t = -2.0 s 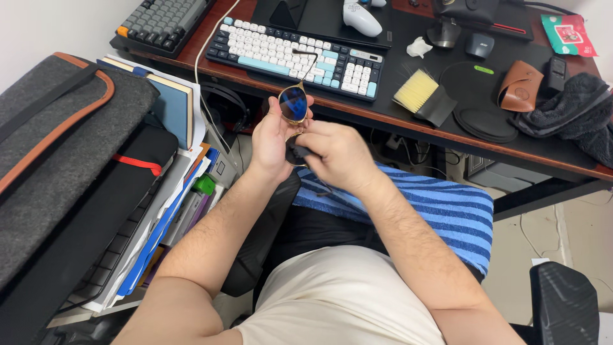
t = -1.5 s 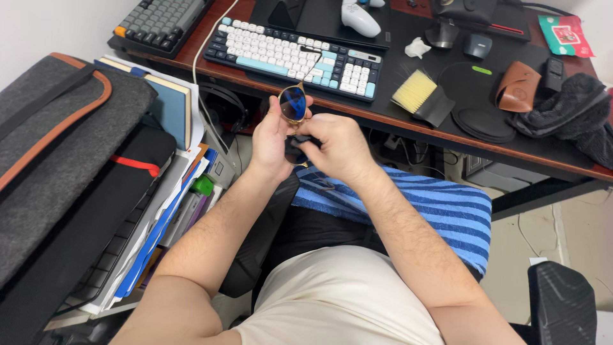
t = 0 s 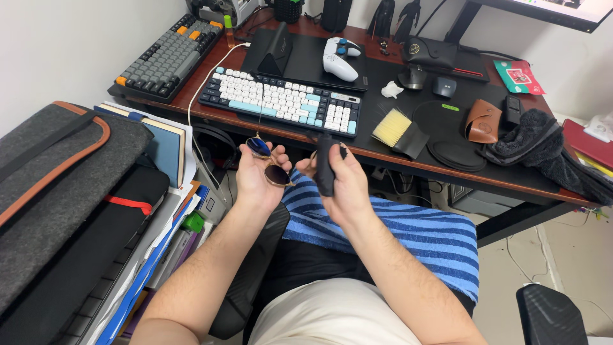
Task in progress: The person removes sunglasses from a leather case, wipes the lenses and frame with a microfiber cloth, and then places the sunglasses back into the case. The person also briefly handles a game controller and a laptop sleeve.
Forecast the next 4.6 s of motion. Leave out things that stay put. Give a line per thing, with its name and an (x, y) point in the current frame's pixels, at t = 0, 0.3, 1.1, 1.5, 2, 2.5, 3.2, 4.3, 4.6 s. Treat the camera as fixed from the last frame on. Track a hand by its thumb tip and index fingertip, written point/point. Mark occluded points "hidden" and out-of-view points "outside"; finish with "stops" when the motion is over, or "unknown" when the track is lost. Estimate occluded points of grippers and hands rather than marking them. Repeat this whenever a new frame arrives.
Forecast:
gold-framed sunglasses: (268, 161) (274, 163) (286, 172) (292, 164) (297, 167) (294, 162) (280, 165) (268, 163) (266, 163)
black microfiber cloth: (325, 165) (332, 160) (324, 177) (332, 147) (309, 158) (312, 160) (290, 176) (298, 175) (294, 172)
left hand: (240, 144)/(269, 144) (246, 141)/(271, 146) (293, 162)/(292, 157) (311, 167)/(305, 163) (313, 171)/(311, 164) (274, 150)/(298, 140) (245, 149)/(278, 135) (226, 142)/(259, 130) (221, 145)/(252, 131)
right hand: (336, 145)/(322, 152) (342, 143)/(329, 148) (332, 166)/(316, 171) (334, 136)/(331, 131) (311, 149)/(311, 145) (310, 153)/(308, 158) (292, 162)/(293, 160) (298, 171)/(300, 168) (295, 166)/(296, 165)

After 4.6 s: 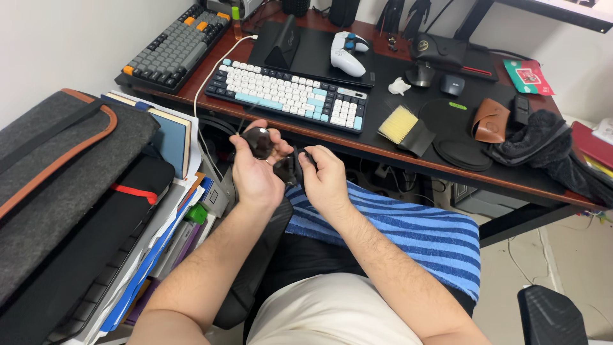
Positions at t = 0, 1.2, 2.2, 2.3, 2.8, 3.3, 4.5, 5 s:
gold-framed sunglasses: (272, 156) (275, 134) (286, 135) (283, 134) (288, 130) (300, 148) (307, 173) (306, 172)
black microfiber cloth: (300, 166) (310, 158) (301, 147) (296, 143) (289, 129) (334, 124) (332, 150) (335, 140)
left hand: (227, 136)/(259, 123) (229, 120)/(259, 105) (245, 120)/(278, 105) (247, 121)/(280, 106) (266, 123)/(299, 117) (284, 120)/(309, 126) (312, 152)/(313, 169) (312, 146)/(315, 165)
right hand: (301, 160)/(302, 158) (312, 145)/(311, 143) (300, 149)/(303, 146) (297, 152)/(298, 148) (295, 130)/(293, 126) (335, 114)/(338, 110) (336, 150)/(330, 142) (338, 145)/(333, 138)

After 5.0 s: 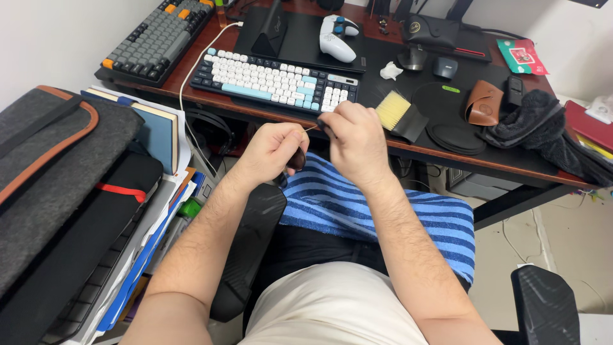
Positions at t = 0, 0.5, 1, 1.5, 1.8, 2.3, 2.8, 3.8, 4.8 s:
gold-framed sunglasses: (296, 159) (284, 151) (261, 131) (259, 121) (256, 124) (251, 122) stops
black microfiber cloth: (324, 125) (334, 118) (292, 163) (291, 149) (299, 151) (306, 143) (292, 147) (308, 136) (311, 135)
left hand: (301, 132)/(305, 152) (285, 117)/(291, 136) (266, 104)/(256, 101) (274, 108)/(256, 96) (274, 114)/(256, 107) (271, 113)/(252, 106) stops
right hand: (327, 130)/(321, 122) (338, 117)/(336, 103) (295, 169)/(288, 155) (300, 157)/(294, 141) (299, 151)/(300, 141) (312, 147)/(302, 137) (306, 153)/(294, 143) (314, 145)/(305, 137) (314, 144)/(307, 137)

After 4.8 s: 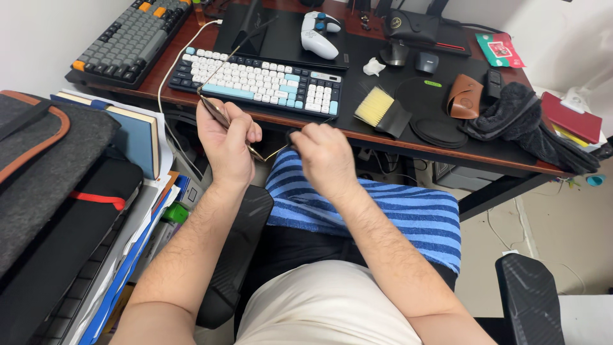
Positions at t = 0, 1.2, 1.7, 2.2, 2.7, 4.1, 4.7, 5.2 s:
black microfiber cloth: (292, 138) (277, 154) (286, 142) (287, 141) (270, 151) (275, 149) (292, 148) (301, 136)
right hand: (296, 147)/(289, 140) (287, 157)/(277, 150) (296, 150)/(285, 142) (296, 149)/(288, 140) (286, 158)/(275, 150) (288, 158)/(276, 151) (296, 152)/(288, 144) (307, 142)/(301, 134)

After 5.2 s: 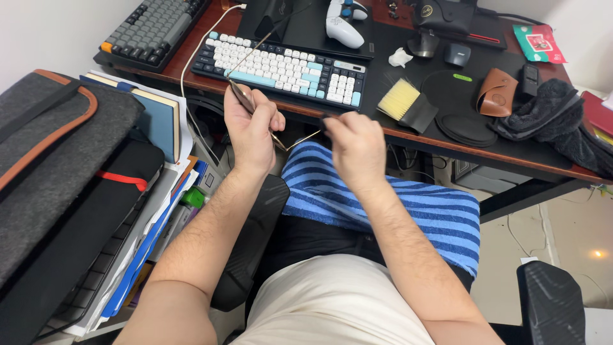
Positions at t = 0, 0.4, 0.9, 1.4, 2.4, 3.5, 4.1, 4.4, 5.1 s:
gold-framed sunglasses: (254, 113) (283, 110) (310, 131) (317, 135) (312, 133) (298, 116) (316, 138) (305, 127) (301, 117)
black microfiber cloth: (326, 125) (331, 104) (338, 102) (337, 103) (349, 108) (367, 113) (372, 112) (394, 107) (391, 110)
left hand: (272, 103)/(251, 97) (298, 118)/(288, 98) (318, 144)/(312, 130) (321, 148)/(316, 134) (318, 144)/(314, 130) (315, 123)/(303, 112) (323, 150)/(319, 138) (319, 137)/(309, 130) (318, 126)/(306, 115)
right hand: (331, 131)/(326, 122) (333, 121)/(329, 99) (340, 112)/(340, 101) (346, 116)/(343, 104) (348, 112)/(351, 102) (367, 103)/(377, 85) (371, 107)/(372, 95) (393, 100)/(401, 86) (389, 100)/(398, 86)

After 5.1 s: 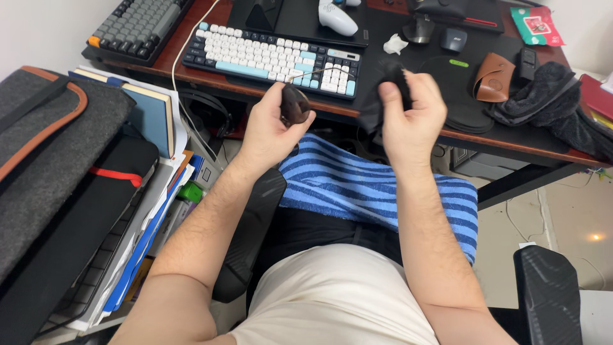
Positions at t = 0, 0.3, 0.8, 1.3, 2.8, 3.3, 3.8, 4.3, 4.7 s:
gold-framed sunglasses: (294, 106) (309, 113) (318, 115) (318, 118) (317, 98) (298, 90) (281, 92) (280, 97) (273, 98)
black microfiber cloth: (385, 96) (319, 122) (355, 113) (327, 104) (301, 121) (301, 114) (298, 114) (306, 112) (334, 109)
left hand: (312, 115)/(299, 105) (306, 124)/(304, 108) (327, 149)/(326, 113) (329, 151)/(326, 109) (315, 138)/(318, 95) (273, 91)/(312, 89) (253, 89)/(296, 88) (250, 89)/(291, 87) (243, 89)/(283, 85)
right hand: (382, 86)/(391, 71) (318, 114)/(322, 105) (354, 96)/(347, 93) (333, 110)/(337, 102) (307, 127)/(308, 117) (306, 120)/(306, 103) (312, 135)/(297, 108) (317, 126)/(302, 100) (340, 122)/(331, 98)

